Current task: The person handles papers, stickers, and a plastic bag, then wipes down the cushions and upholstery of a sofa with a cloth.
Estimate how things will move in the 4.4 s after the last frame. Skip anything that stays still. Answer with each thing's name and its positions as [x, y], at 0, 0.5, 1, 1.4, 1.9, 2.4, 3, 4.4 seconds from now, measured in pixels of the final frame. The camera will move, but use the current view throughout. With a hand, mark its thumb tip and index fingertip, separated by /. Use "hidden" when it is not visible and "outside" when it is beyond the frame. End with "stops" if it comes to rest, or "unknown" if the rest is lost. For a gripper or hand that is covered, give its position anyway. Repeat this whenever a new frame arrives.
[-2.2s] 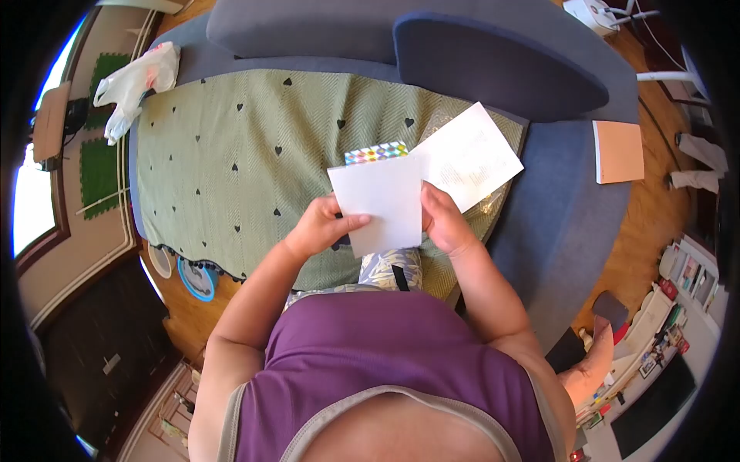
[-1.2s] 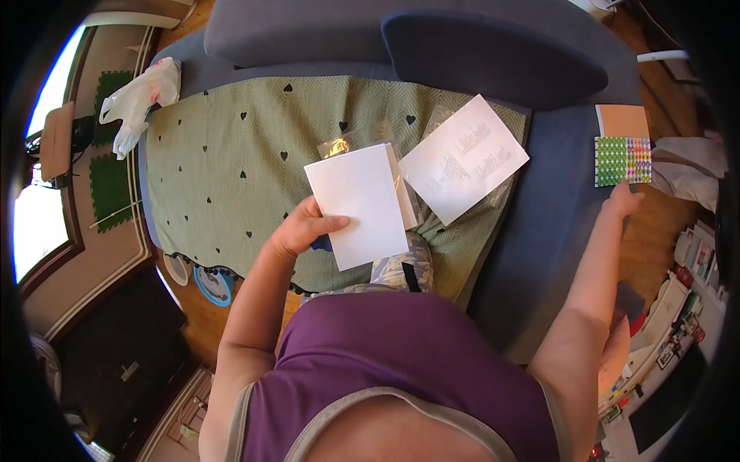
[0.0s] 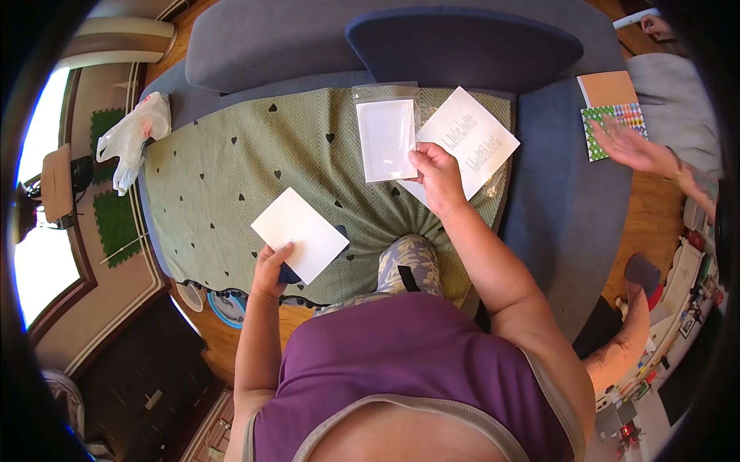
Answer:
white blank paper stack: [299, 234] [304, 230] [312, 200] hidden hidden hidden hidden hidden
small clear sleeve with white card: [386, 134] [424, 124] hidden hidden hidden hidden hidden hidden
white printed paper sheet: [468, 141] [468, 141] [468, 141] [415, 179] [352, 186] [363, 192] [391, 233] [346, 195]
clear plastic bag with red-striped label: [495, 185] hidden hidden hidden [364, 128] [347, 180] [411, 121] [223, 229]
blue cloth: [288, 274] [290, 271] [314, 250] [354, 211] [319, 245] [327, 232] [310, 253] [236, 286]
left hand: [290, 242]/[294, 231] [295, 244]/[300, 236] [322, 217]/[329, 211] [337, 183]/[352, 165] [319, 217]/[315, 200] [319, 195]/[326, 178] [302, 239]/[289, 213] [212, 268]/[217, 261]
right hand: [411, 153]/[407, 149] [459, 140]/[441, 127] [441, 175]/[439, 170] [480, 165]/[469, 158] [407, 185]/[409, 175] [411, 181]/[421, 179] [418, 164]/[394, 165] [363, 197]/[365, 204]

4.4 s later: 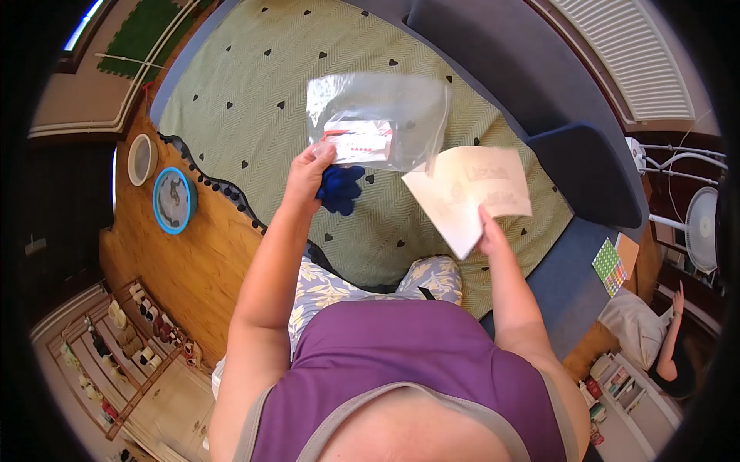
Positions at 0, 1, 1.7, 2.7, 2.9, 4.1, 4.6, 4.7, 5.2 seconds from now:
white printed paper sheet: [471, 194] [473, 222] [473, 222] [412, 201] [388, 191] [126, 264] [160, 301] [160, 296] [198, 332]
clear plastic bag with red-striped label: [376, 121] [451, 122] [644, 218] [619, 252] hidden hidden hidden hidden hidden
blue cloth: [340, 188] [451, 209] [413, 216] [292, 252] [248, 265] [167, 290] [174, 327] [179, 333] [168, 346]
left hand: [333, 144]/[340, 143] [460, 181]/[462, 180] [410, 188]/[409, 188] [276, 236]/[282, 233] [236, 252]/[244, 249] [166, 273]/[172, 264] [158, 307]/[160, 292] [165, 314]/[165, 300] [177, 326]/[180, 327]
right hand: [480, 205]/[466, 210] [484, 168]/[474, 173] [643, 232]/[643, 226] [474, 218]/[465, 225] [454, 205]/[451, 208] [161, 216]/[170, 215] [174, 265]/[176, 254] [173, 277]/[174, 264] [172, 324]/[169, 305]

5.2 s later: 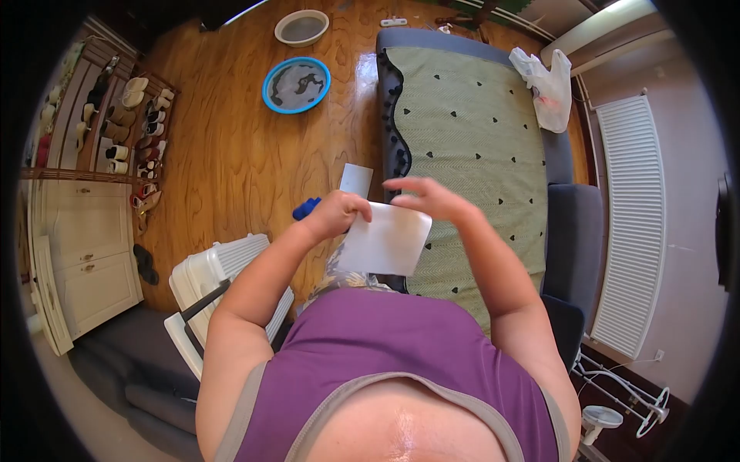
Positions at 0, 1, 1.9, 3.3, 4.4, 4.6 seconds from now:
white printed paper sheet: [384, 239] [360, 152] [360, 152] hidden hidden hidden
blue cloth: [306, 209] [272, 212] [512, 288] [529, 391] [589, 188] [584, 205]
navy cushion panel with black lattice back: [562, 329] [562, 329] [562, 329] [562, 329] [577, 330] [577, 310]
left hand: [357, 211]/[370, 219] [269, 178]/[274, 184] [524, 287]/[531, 282] [526, 406]/[531, 406] [599, 192]/[599, 185] [585, 206]/[594, 191]
right hand: [386, 214]/[379, 194] [406, 206]/[408, 202] [512, 291]/[509, 287] [521, 413]/[530, 399] [592, 343]/[592, 342] [600, 323]/[599, 324]

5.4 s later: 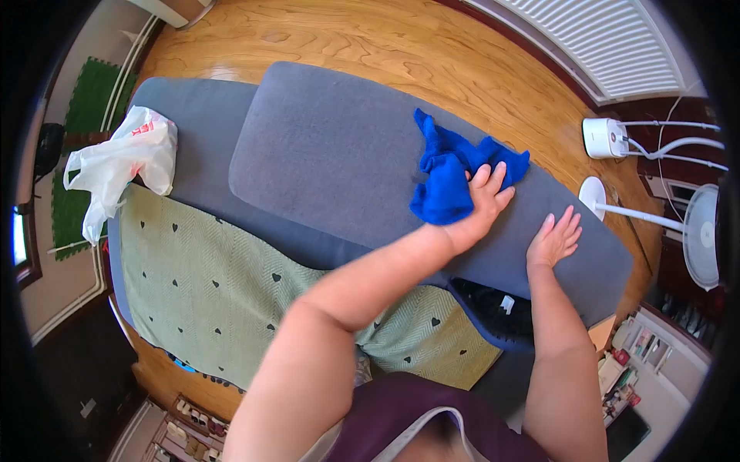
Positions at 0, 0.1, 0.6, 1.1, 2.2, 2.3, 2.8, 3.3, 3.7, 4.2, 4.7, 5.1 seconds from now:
blue cloth: [460, 170] [438, 154] [469, 139] [257, 65] [281, 74] [285, 73] [260, 163] [448, 187] [464, 149] [380, 109] [313, 85] [223, 105]
left hand: [494, 200]/[508, 189] [461, 176]/[476, 166] [506, 152]/[502, 152] [273, 23]/[270, 19] [288, 84]/[275, 60] [294, 90]/[284, 67] [240, 136]/[241, 124] [458, 230]/[474, 215] [519, 174]/[516, 168] [449, 124]/[443, 122] [308, 75]/[305, 75] [210, 87]/[217, 70]

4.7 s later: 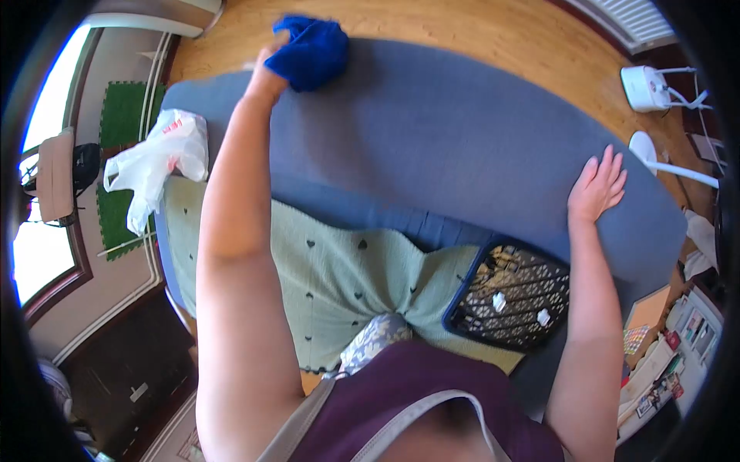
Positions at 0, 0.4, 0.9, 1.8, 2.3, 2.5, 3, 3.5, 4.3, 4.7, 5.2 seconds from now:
blue cloth: [309, 52] [238, 90] [256, 148] [386, 142] [454, 266] [451, 326] [449, 370] [458, 352] [462, 369] [446, 386] [444, 400]
left hand: [300, 44]/[301, 46] [222, 77]/[225, 62] [232, 125]/[236, 118] [339, 178]/[357, 174] [416, 292]/[469, 241] [422, 310]/[474, 303] [453, 362]/[459, 349] [421, 329]/[429, 314] [417, 353]/[416, 352] [396, 378]/[405, 374] [408, 382]/[411, 382]
right hand: [591, 159]/[609, 146] [592, 156]/[613, 142] [555, 367]/[568, 355] [509, 351]/[518, 349] [509, 351]/[519, 350] [486, 371]/[489, 367] [465, 376]/[462, 361] [478, 362]/[488, 353] [491, 385]/[487, 385] [467, 405]/[473, 399] [463, 418]/[465, 418]

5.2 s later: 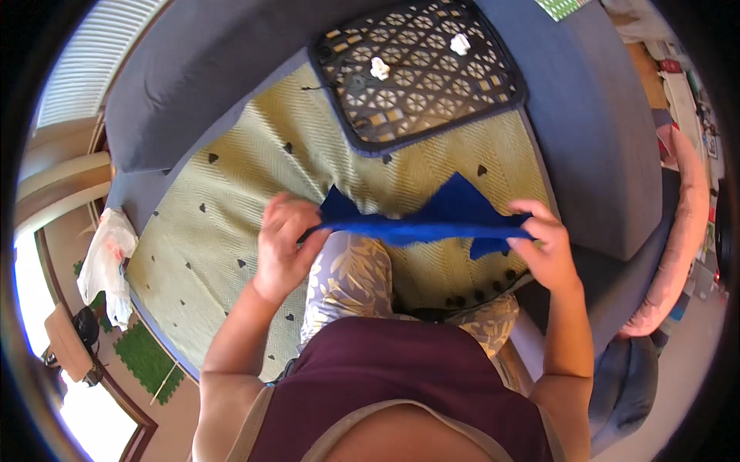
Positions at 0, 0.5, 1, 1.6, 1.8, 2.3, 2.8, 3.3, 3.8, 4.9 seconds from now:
blue cloth: [422, 219] [417, 200] [398, 178] [248, 33] outside [179, 90] [130, 130] [121, 126] [127, 89] outside
left hand: [324, 232]/[319, 223] [393, 232]/[396, 198] [309, 166]/[379, 157] [245, 45]/[226, 19] outside [174, 114]/[195, 88] [135, 125]/[129, 126] [129, 116]/[122, 113] [143, 60]/[137, 50] outside
right hand: [512, 237]/[517, 237] [426, 211]/[425, 189] [452, 173]/[445, 140] [469, 113]/[469, 103] [483, 117]/[482, 104] [485, 121]/[483, 107] [484, 119]/[482, 106] [482, 120]/[481, 107] [482, 122]/[485, 113] [474, 125]/[475, 110]

